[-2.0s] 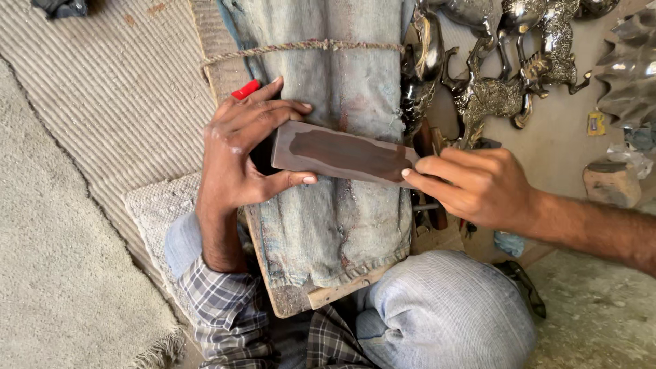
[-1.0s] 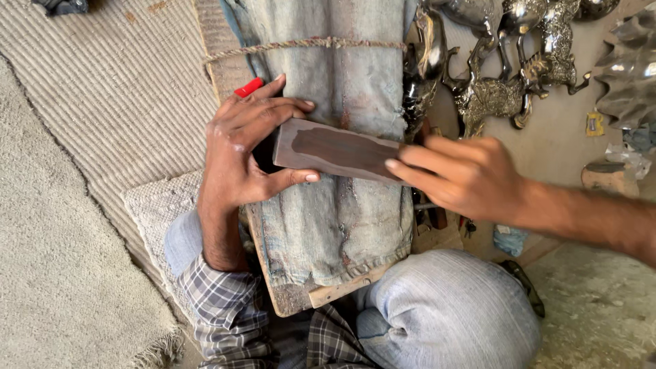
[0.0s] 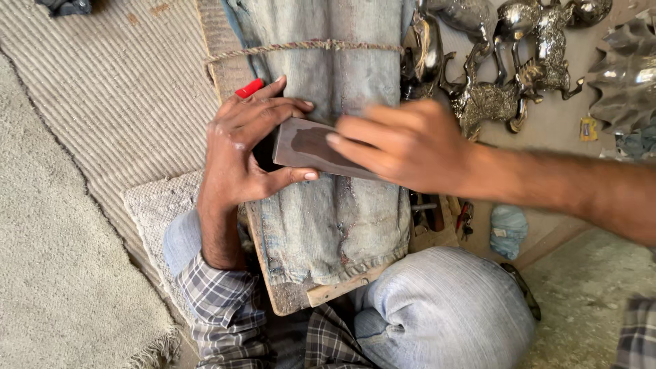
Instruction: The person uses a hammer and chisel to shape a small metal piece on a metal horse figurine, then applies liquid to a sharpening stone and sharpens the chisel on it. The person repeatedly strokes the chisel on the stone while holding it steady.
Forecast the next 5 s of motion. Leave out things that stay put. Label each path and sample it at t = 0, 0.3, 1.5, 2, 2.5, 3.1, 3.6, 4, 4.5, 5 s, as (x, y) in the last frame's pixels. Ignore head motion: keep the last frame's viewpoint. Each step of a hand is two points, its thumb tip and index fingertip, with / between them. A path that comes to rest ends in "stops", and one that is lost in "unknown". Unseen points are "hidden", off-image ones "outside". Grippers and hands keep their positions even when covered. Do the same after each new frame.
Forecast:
small chisel with red handle: hidden hidden hidden hidden hidden hidden hidden (395, 174) (371, 191) (372, 192)
left hand: (320, 180)/(300, 118) (322, 184)/(302, 119) (318, 183)/(300, 119) (320, 182)/(299, 117) (319, 183)/(300, 120) (320, 183)/(299, 120) (317, 181)/(299, 117) (333, 178)/(321, 120) (363, 191)/(356, 166) (365, 193)/(361, 162)
right hand: (357, 143)/(347, 138) (418, 169)/(397, 171) (346, 140)/(341, 133) (347, 144)/(340, 137) (368, 145)/(355, 144) (410, 167)/(394, 168) (428, 170)/(411, 168) (403, 177)/(394, 164) (380, 178)/(364, 178) (379, 179)/(359, 180)

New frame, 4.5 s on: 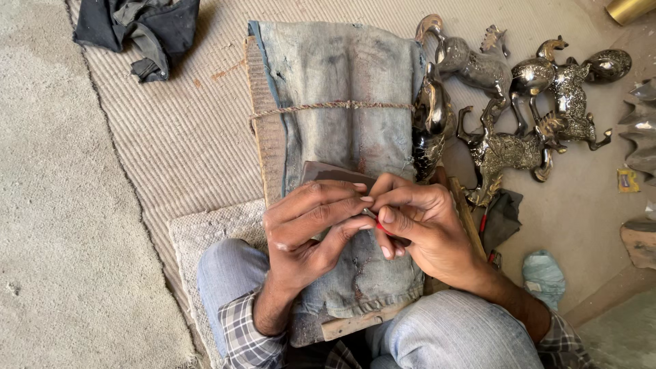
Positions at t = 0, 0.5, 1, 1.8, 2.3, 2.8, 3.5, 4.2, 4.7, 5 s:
small chisel with red handle: (380, 225) (380, 227) (380, 227) (380, 227) (419, 221) (439, 219) (422, 216) hidden hidden hidden
left hand: (372, 225)/(366, 202) (373, 226)/(369, 199) (372, 227)/(366, 204) (366, 219)/(362, 196) (345, 202)/(329, 153) (337, 229)/(322, 167) (338, 228)/(324, 169) (338, 223)/(324, 167) stops
right hand: (389, 214)/(375, 214) (388, 216)/(370, 215) (388, 213)/(368, 215) (380, 198)/(368, 217) (431, 206)/(412, 204) (421, 221)/(414, 208) (428, 219)/(413, 211) (393, 208)/(379, 195) (372, 200)/(360, 188) (403, 210)/(392, 205)

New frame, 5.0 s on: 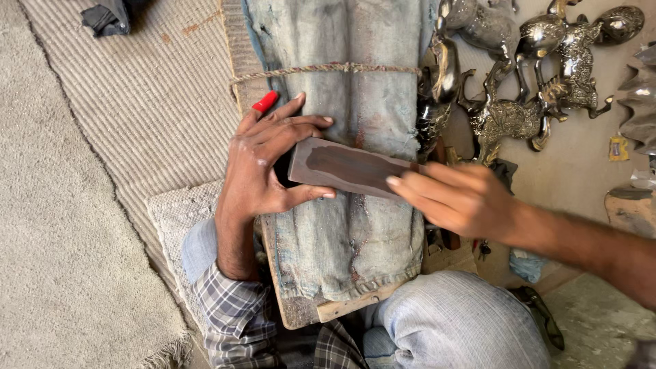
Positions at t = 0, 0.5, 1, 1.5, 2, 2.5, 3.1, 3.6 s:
right hand: (404, 188)/(392, 182) (376, 177)/(368, 167) (358, 170)/(348, 162) (355, 167)/(348, 161) (354, 165)/(347, 157) (353, 169)/(344, 160) (431, 196)/(413, 190) (427, 192)/(410, 185)

